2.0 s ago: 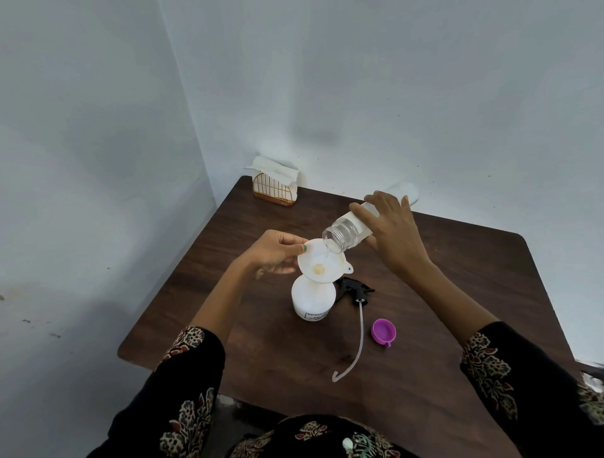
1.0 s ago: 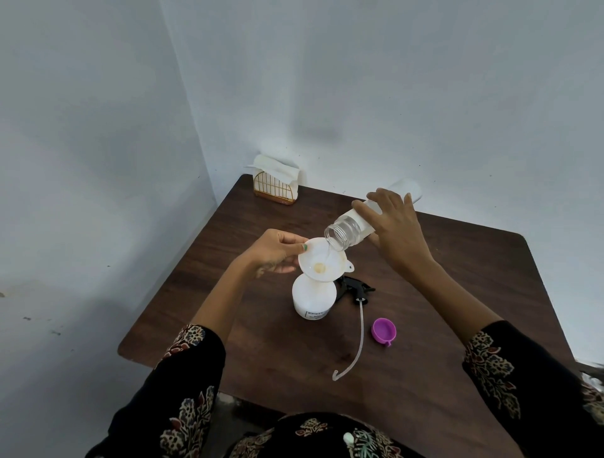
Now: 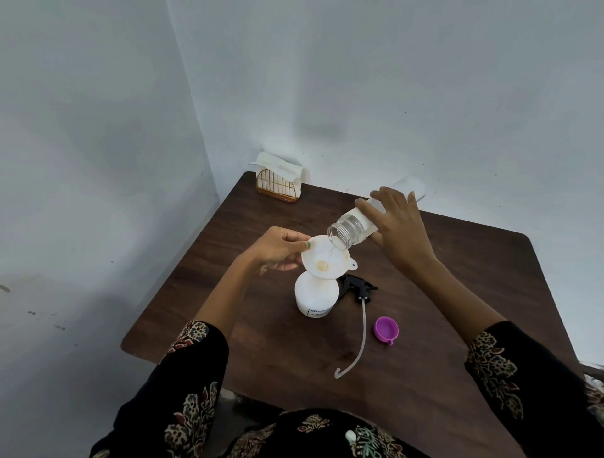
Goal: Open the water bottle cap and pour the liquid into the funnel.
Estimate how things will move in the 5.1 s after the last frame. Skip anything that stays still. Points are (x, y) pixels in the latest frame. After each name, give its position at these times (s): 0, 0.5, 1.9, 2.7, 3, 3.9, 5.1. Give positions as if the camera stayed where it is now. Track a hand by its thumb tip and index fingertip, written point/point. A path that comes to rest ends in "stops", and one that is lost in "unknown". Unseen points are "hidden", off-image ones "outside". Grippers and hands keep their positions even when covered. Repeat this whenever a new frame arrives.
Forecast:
right hand: (374, 231)/(364, 204) (374, 231)/(364, 204) (373, 231)/(362, 203) (373, 230)/(362, 202) (372, 229)/(362, 201) (372, 233)/(362, 204) (353, 231)/(360, 202)

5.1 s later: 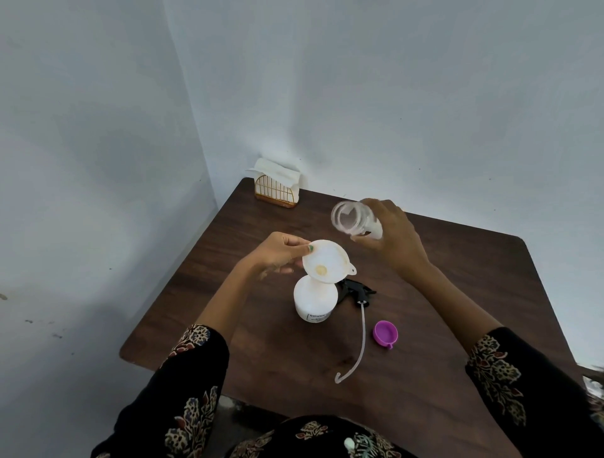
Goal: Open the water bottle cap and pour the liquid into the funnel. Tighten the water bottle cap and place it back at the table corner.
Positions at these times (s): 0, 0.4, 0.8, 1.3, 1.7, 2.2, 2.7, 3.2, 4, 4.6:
clear water bottle: (363, 222) (385, 204) (391, 189) (374, 180) (372, 187) (373, 185) (382, 135) (383, 117) (381, 145) (378, 150)
purple bottle cap: (385, 333) (385, 333) (385, 333) (385, 333) (384, 335) (395, 297) (451, 37) (424, 6) (417, 54) (406, 70)
left hand: (311, 245)/(316, 246) (340, 219)/(320, 192) (403, 204)/(390, 180) (387, 195)/(372, 175) (384, 202)/(371, 179) (386, 200)/(374, 178) (402, 141)/(385, 121) (404, 118)/(385, 91) (400, 147)/(382, 120) (393, 158)/(377, 131)
right hand: (352, 236)/(358, 207) (369, 191)/(389, 187) (383, 167)/(397, 166) (379, 297)/(390, 289) (371, 342)/(386, 317) (381, 284)/(390, 296) (444, 28)/(460, 42) (429, 33)/(395, 17) (414, 55)/(405, 50) (386, 103)/(398, 79)

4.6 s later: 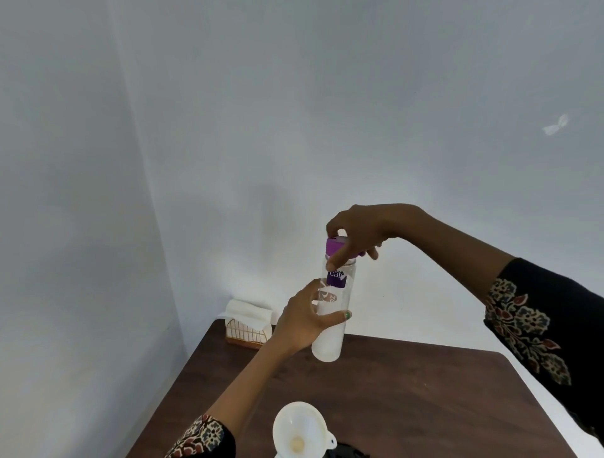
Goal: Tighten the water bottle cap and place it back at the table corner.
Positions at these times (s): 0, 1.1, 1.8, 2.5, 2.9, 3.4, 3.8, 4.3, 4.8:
clear water bottle: (334, 301) (334, 309) (333, 310) (331, 312) (334, 318) (327, 349) (309, 326) (296, 313) (296, 317)
purple bottle cap: (339, 247) (342, 256) (344, 257) (338, 260) (342, 270) (330, 307) (309, 301) (295, 291) (296, 289)
left hand: (348, 309)/(331, 283) (349, 318)/(332, 291) (348, 319)/(332, 290) (345, 320)/(330, 293) (347, 328)/(331, 298) (339, 356)/(334, 329) (317, 330)/(306, 309) (307, 326)/(284, 302) (302, 337)/(281, 310)
right hand: (329, 269)/(337, 247) (338, 266)/(330, 257) (321, 231)/(374, 248) (325, 248)/(326, 249) (337, 277)/(320, 269) (326, 329)/(319, 305) (308, 313)/(301, 294) (292, 305)/(293, 282) (298, 305)/(306, 274)

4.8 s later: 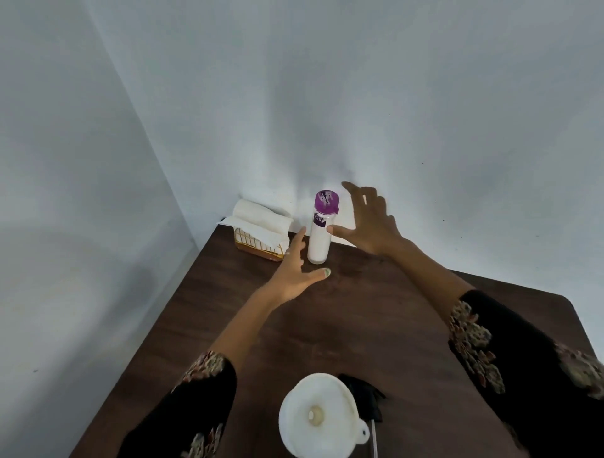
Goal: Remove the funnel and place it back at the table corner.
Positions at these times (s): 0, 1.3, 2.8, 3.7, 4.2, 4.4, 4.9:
white plastic funnel: (319, 417) (325, 415) (362, 342) (361, 268) (371, 270) stops
left hand: (330, 270)/(305, 227) (306, 444)/(289, 399) (313, 345)/(312, 323) (357, 282)/(337, 260) (352, 284)/(339, 268) (322, 318)/(322, 302) (275, 454)/(290, 397)
right hand: (329, 227)/(345, 183) (352, 433)/(359, 386) (380, 355)/(375, 337) (373, 277)/(376, 253) (392, 296)/(401, 268) (395, 337)/(398, 330) (351, 417)/(371, 389)

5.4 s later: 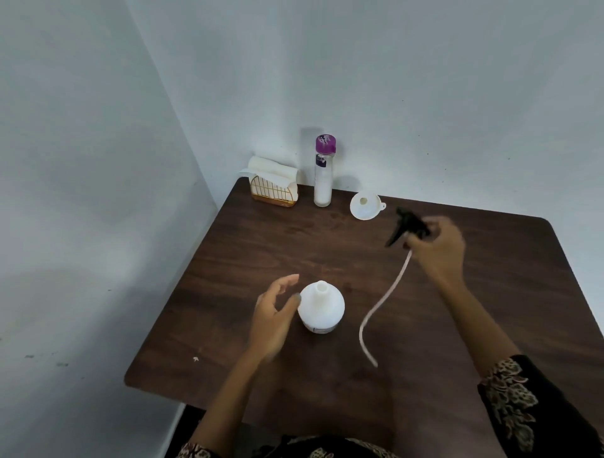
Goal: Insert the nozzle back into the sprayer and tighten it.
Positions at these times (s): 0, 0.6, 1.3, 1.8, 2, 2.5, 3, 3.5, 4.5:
black spray nozzle with tube: (411, 224) (408, 147) (396, 162) (380, 205) (373, 224) (323, 282) (318, 277) (313, 278) (316, 282)
white spray bottle body: (321, 307) (321, 307) (321, 307) (321, 307) (326, 310) (326, 316) (324, 316) stops
left hand: (298, 296)/(301, 275) (323, 261)/(311, 255) (312, 256)/(315, 247) (320, 279)/(325, 275) (328, 289)/(329, 275) (331, 295)/(330, 282) (324, 297)/(322, 285) (319, 298)/(320, 289) (320, 302)/(322, 291)
right hand: (409, 237)/(421, 225) (402, 160)/(437, 128) (389, 172)/(425, 139) (377, 212)/(397, 179) (367, 238)/(382, 201) (327, 291)/(329, 258) (311, 289)/(334, 260) (303, 287)/(319, 283) (303, 293)/(324, 286)

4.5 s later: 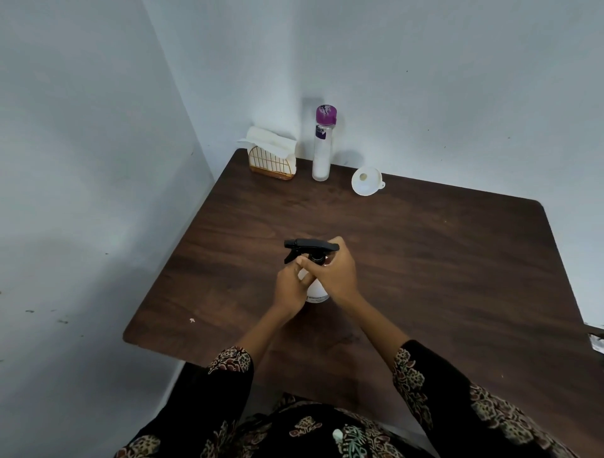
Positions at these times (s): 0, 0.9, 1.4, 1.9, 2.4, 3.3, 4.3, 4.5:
black spray nozzle with tube: (311, 248) (312, 247) (371, 253) (359, 266) (356, 257) (415, 263) (433, 147) (430, 147)
white spray bottle body: (316, 288) (317, 288) (386, 334) (394, 346) (381, 337) (426, 348) (433, 178) (430, 174)
left hand: (314, 269)/(316, 259) (325, 270)/(322, 255) (390, 294)/(388, 288) (388, 298)/(381, 291) (378, 289)/(373, 289) (430, 301)/(427, 305) (437, 200)/(418, 170) (436, 198)/(417, 170)
right hand: (298, 258)/(319, 253) (306, 267)/(317, 254) (349, 265)/(350, 253) (345, 250)/(336, 274) (343, 241)/(332, 252) (398, 262)/(388, 263) (436, 162)/(434, 155) (432, 159)/(429, 152)

